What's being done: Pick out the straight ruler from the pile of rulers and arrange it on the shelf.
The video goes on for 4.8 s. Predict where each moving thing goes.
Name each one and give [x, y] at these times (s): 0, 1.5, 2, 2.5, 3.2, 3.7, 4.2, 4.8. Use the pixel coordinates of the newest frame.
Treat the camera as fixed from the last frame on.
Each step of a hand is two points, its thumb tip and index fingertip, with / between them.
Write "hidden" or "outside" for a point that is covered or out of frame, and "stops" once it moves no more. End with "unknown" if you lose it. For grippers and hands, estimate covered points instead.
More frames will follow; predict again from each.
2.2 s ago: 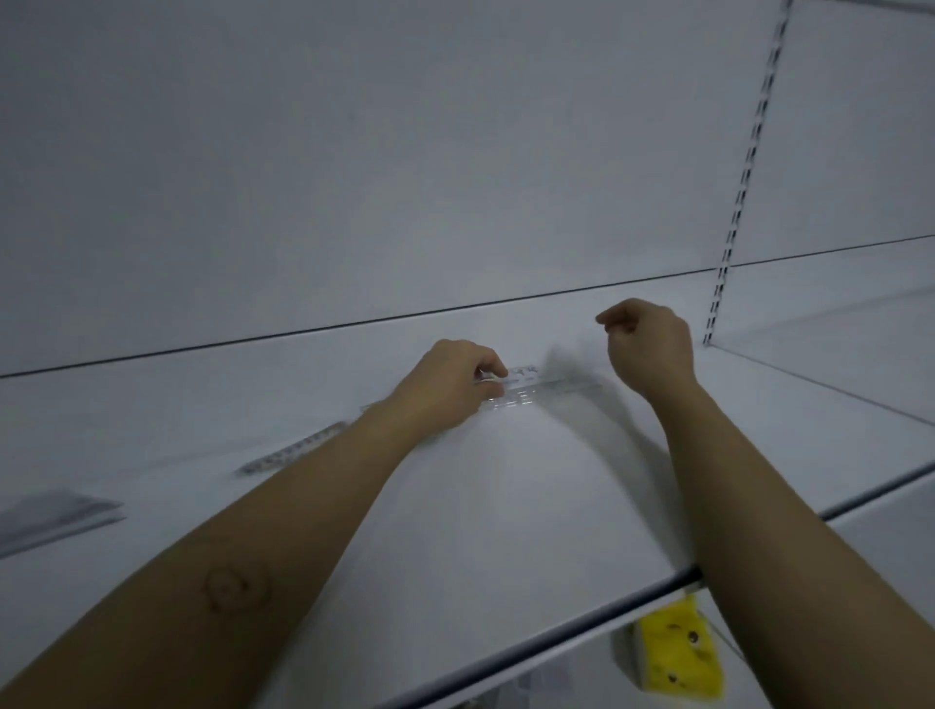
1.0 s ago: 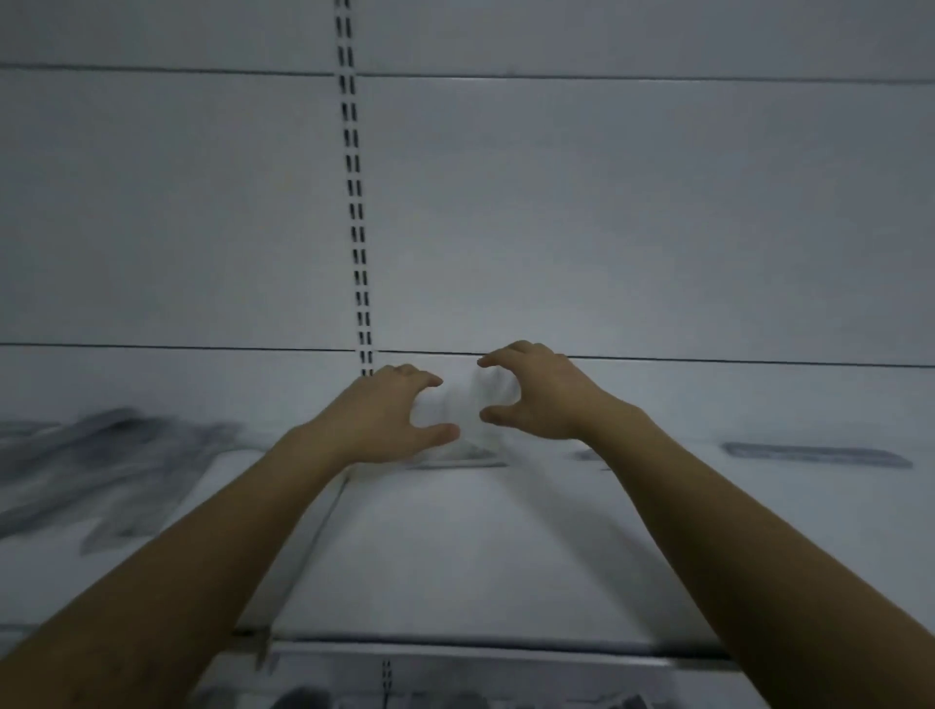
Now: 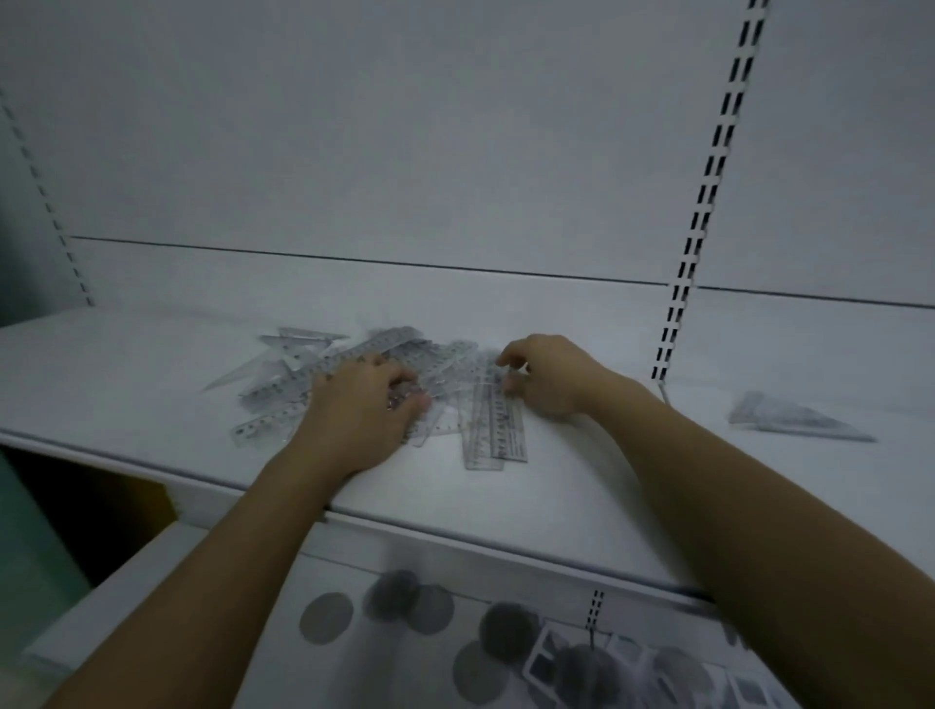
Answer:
clear straight ruler: [428, 409] [679, 364] [887, 376] outside outside hidden hidden hidden
clear straight ruler: [479, 374] [786, 383] outside outside outside hidden hidden hidden
clear straight ruler: [505, 420] [505, 420] [505, 420] hidden hidden hidden hidden [532, 429]
left hand: [429, 390]/[416, 373] [669, 376]/[665, 350] [868, 385]/[856, 375] outside outside outside [576, 417]/[535, 367] [410, 395]/[404, 372]
right hand: [501, 380]/[497, 358] [836, 387]/[820, 380] outside outside outside outside [605, 409]/[588, 359] [499, 412]/[490, 389]

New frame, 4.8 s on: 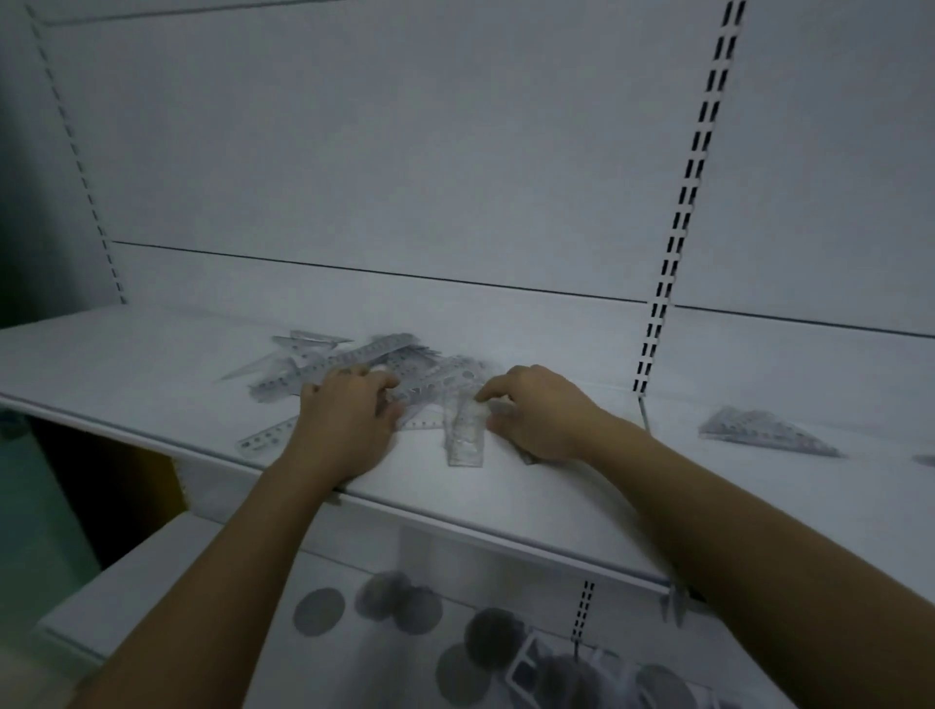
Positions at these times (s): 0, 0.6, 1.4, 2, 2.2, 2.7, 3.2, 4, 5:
clear straight ruler: [424, 384] [429, 373] [831, 370] outside outside outside outside hidden hidden
clear straight ruler: [511, 428] [537, 409] [900, 394] outside outside outside hidden hidden hidden
left hand: [401, 392]/[398, 372] [417, 384]/[415, 363] [779, 387]/[774, 363] outside outside outside outside [707, 386]/[666, 343] [414, 382]/[386, 365]
right hand: [481, 411]/[476, 391] [528, 399]/[535, 388] outside outside outside outside outside [721, 391]/[703, 331] [549, 391]/[556, 379]

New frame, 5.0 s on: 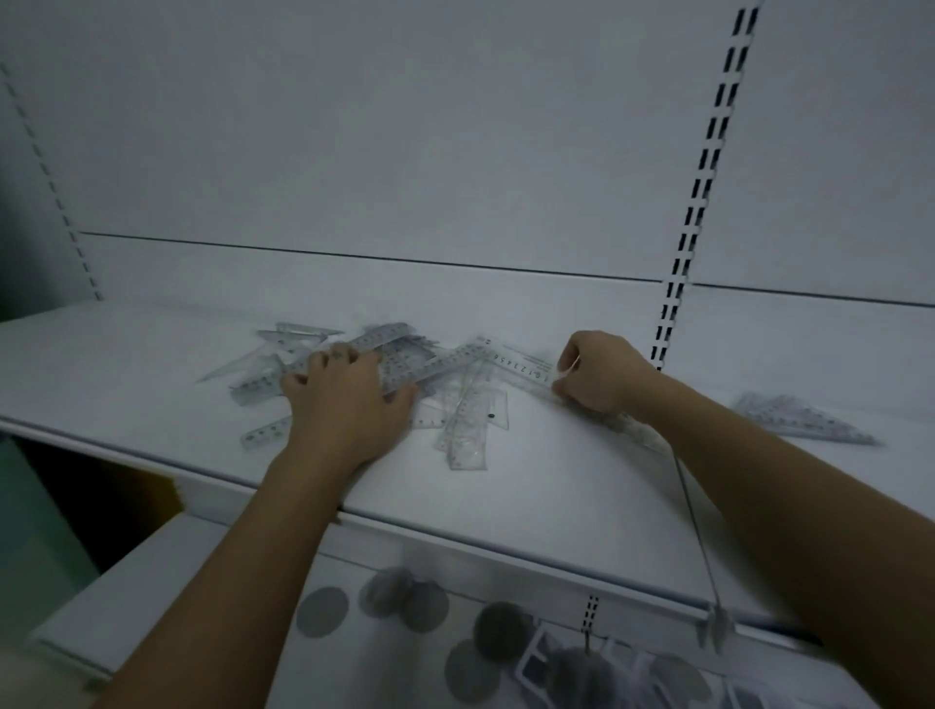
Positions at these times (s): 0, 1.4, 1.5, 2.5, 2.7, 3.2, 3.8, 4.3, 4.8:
clear straight ruler: [427, 370] outside outside outside outside outside hidden hidden hidden
clear straight ruler: [526, 368] outside outside outside outside hidden hidden hidden hidden
left hand: [410, 378]/[378, 359] outside outside outside outside outside [874, 369]/[823, 314] [466, 390]/[430, 349] [396, 390]/[395, 374]
right hand: [557, 382]/[564, 368] outside outside outside outside outside [891, 364]/[866, 286] [519, 402]/[514, 352] [518, 393]/[477, 359]

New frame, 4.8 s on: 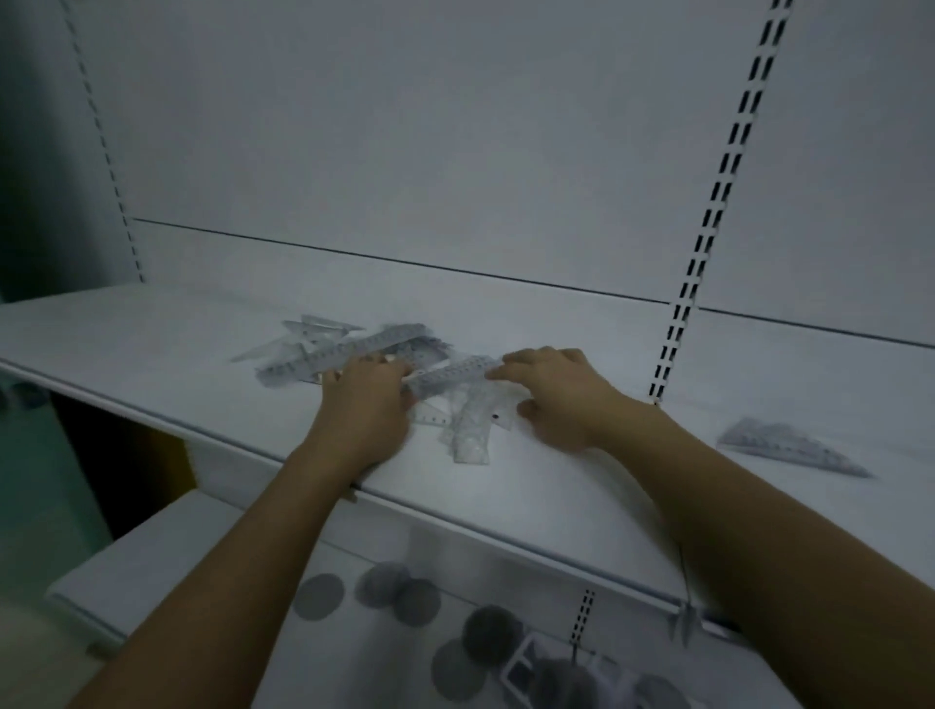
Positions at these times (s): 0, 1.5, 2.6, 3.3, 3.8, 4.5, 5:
clear straight ruler: [441, 377] [521, 313] outside outside outside outside hidden
clear straight ruler: [482, 398] [531, 341] outside outside hidden hidden hidden
left hand: [409, 384]/[409, 370] [474, 328]/[473, 305] outside outside outside outside/[934, 339] [551, 388]/[528, 347]
right hand: [523, 397]/[487, 362] [570, 341]/[556, 318] outside outside outside outside [592, 414]/[592, 362]

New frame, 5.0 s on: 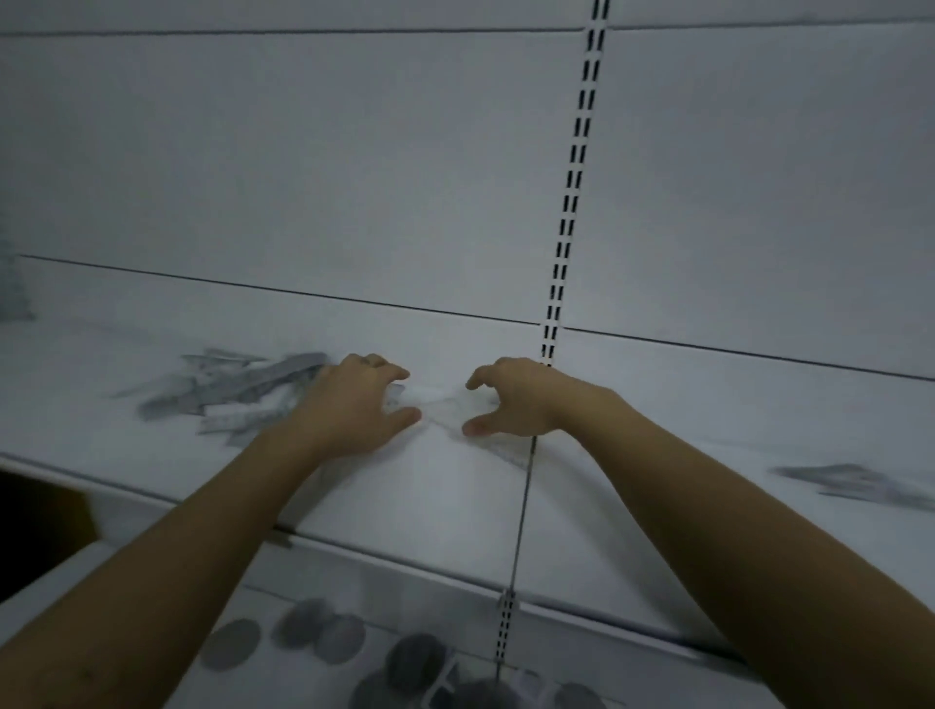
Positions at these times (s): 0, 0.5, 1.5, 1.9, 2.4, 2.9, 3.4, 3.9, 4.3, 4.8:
clear straight ruler: hidden [337, 421] [491, 372] [792, 395] outside outside outside outside outside hidden
clear straight ruler: hidden [456, 415] [584, 397] [819, 430] outside outside hidden hidden hidden hidden
left hand: [425, 406]/[410, 369] [366, 412]/[366, 400] [470, 392]/[475, 353] [693, 403]/[691, 379] outside outside outside outside/[928, 410] [652, 419]/[624, 366] [332, 431]/[309, 396]
right hand: [462, 428]/[469, 380] [471, 428]/[472, 398] [625, 403]/[620, 410] [873, 444]/[826, 417] outside outside outside outside [672, 408]/[661, 343] [379, 438]/[392, 395]

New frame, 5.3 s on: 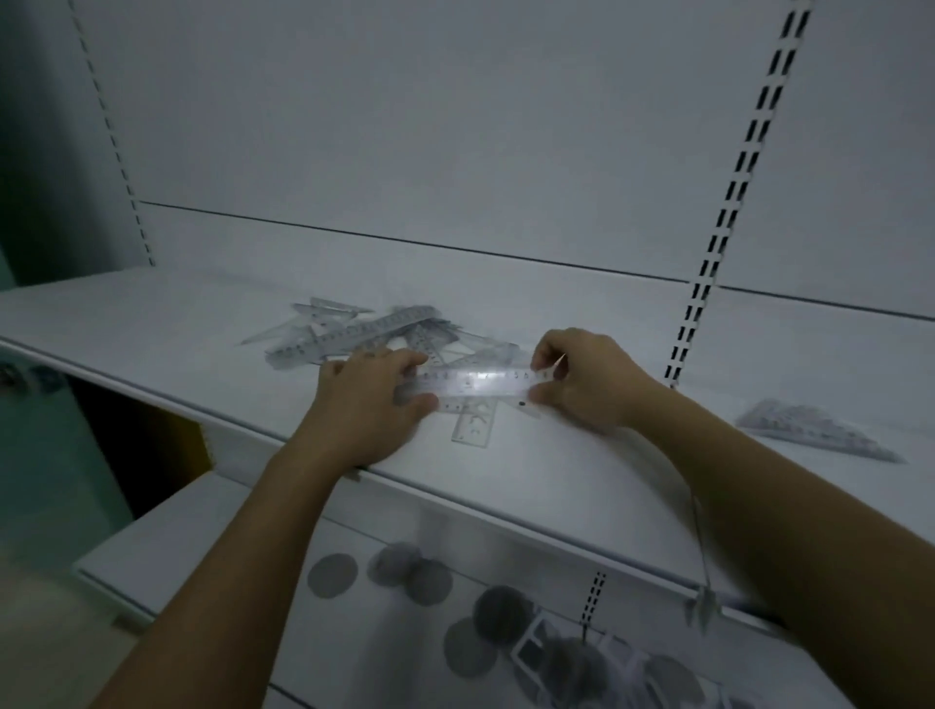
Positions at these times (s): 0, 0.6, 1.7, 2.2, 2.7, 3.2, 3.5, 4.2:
clear straight ruler: hidden [441, 375] [732, 295] outside outside outside outside outside
clear straight ruler: [476, 382] [509, 367] [825, 341] outside outside outside outside hidden
left hand: [440, 389]/[427, 346] [434, 392]/[430, 358] [656, 313]/[636, 289] outside outside outside outside outside
right hand: [525, 391]/[532, 373] [543, 381]/[547, 378] [871, 376]/[862, 340] outside outside outside outside outside

